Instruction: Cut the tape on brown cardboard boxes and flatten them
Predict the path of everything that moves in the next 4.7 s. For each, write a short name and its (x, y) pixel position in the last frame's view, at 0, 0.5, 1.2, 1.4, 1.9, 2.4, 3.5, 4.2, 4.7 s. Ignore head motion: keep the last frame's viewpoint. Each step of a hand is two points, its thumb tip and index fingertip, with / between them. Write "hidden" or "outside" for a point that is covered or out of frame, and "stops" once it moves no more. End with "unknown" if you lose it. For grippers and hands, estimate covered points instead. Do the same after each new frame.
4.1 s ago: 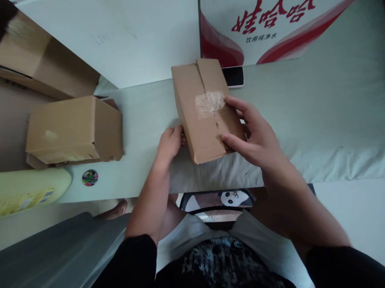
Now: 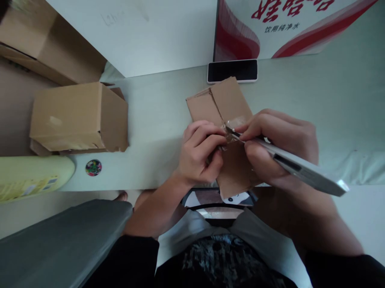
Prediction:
white utility knife: (289, 162) (308, 165) (311, 164) (311, 162) (317, 156) (327, 164) (324, 160) (317, 159) (364, 110)
left hand: (217, 149)/(228, 148) (217, 150)/(226, 148) (216, 150)/(225, 149) (216, 150)/(225, 149) (216, 150)/(225, 149) (216, 150)/(225, 149) (214, 149)/(224, 149) (217, 150)/(226, 146) (216, 150)/(237, 138)
right hand: (250, 144)/(249, 151) (260, 151)/(258, 158) (266, 152)/(262, 161) (266, 152)/(261, 161) (270, 148)/(265, 158) (272, 152)/(276, 164) (264, 150)/(262, 160) (324, 157)/(330, 178) (324, 85)/(292, 92)

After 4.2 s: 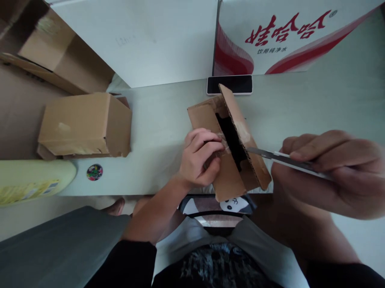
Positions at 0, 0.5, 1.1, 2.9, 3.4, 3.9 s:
small brown cardboard box with clear tape: (229, 146) (229, 146) (195, 131) (213, 102) (216, 109) (213, 108)
white utility knife: (301, 166) (340, 124) (250, 123) hidden hidden hidden
left hand: (215, 156)/(223, 153) (214, 157)/(234, 146) (184, 139)/(173, 114) (166, 117)/(169, 123) unknown
right hand: (305, 164)/(313, 183) (306, 102)/(281, 106) (244, 127)/(243, 119) (250, 130)/(236, 129) (246, 124)/(245, 114) (250, 121)/(253, 115)

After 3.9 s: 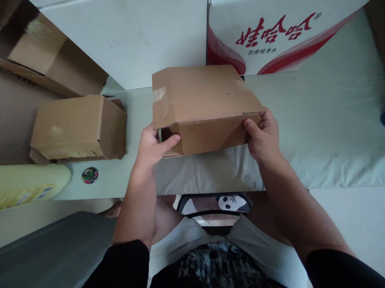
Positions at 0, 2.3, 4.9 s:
small brown cardboard box with clear tape: (206, 109) (188, 127) (318, 66)
right hand: (243, 121)/(245, 115) (230, 138)/(234, 139) (326, 68)/(348, 51)

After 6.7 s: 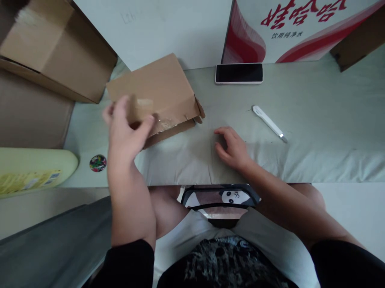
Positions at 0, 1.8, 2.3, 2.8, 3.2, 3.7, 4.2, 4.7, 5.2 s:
brown cardboard box with a tape patch: hidden (218, 107) (219, 106) (220, 108) (215, 110) (217, 103) (209, 107) (219, 116) (219, 109)
right hand: (216, 144)/(212, 134) (254, 111)/(251, 100) (258, 108)/(250, 105) (257, 113)/(250, 110) (254, 123)/(250, 125) (245, 119)/(263, 109) (233, 129)/(237, 120) (233, 124)/(239, 118) (250, 116)/(242, 109)

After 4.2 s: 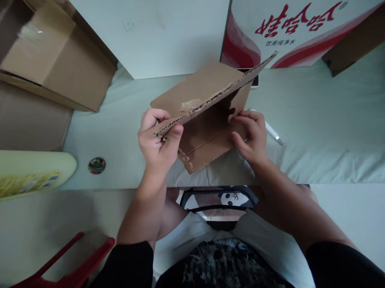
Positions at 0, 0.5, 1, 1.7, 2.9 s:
brown cardboard box with a tape patch: (206, 112) (216, 119) (216, 113) (226, 99) (224, 99)
left hand: (183, 129)/(183, 126) (213, 148)/(211, 134) (200, 136)/(200, 126) (213, 157)/(210, 125) (199, 135)/(211, 128)
right hand: (230, 132)/(234, 123) (230, 127)/(236, 121) (246, 119)/(239, 112) (241, 124)/(249, 116) (286, 105)/(248, 109)

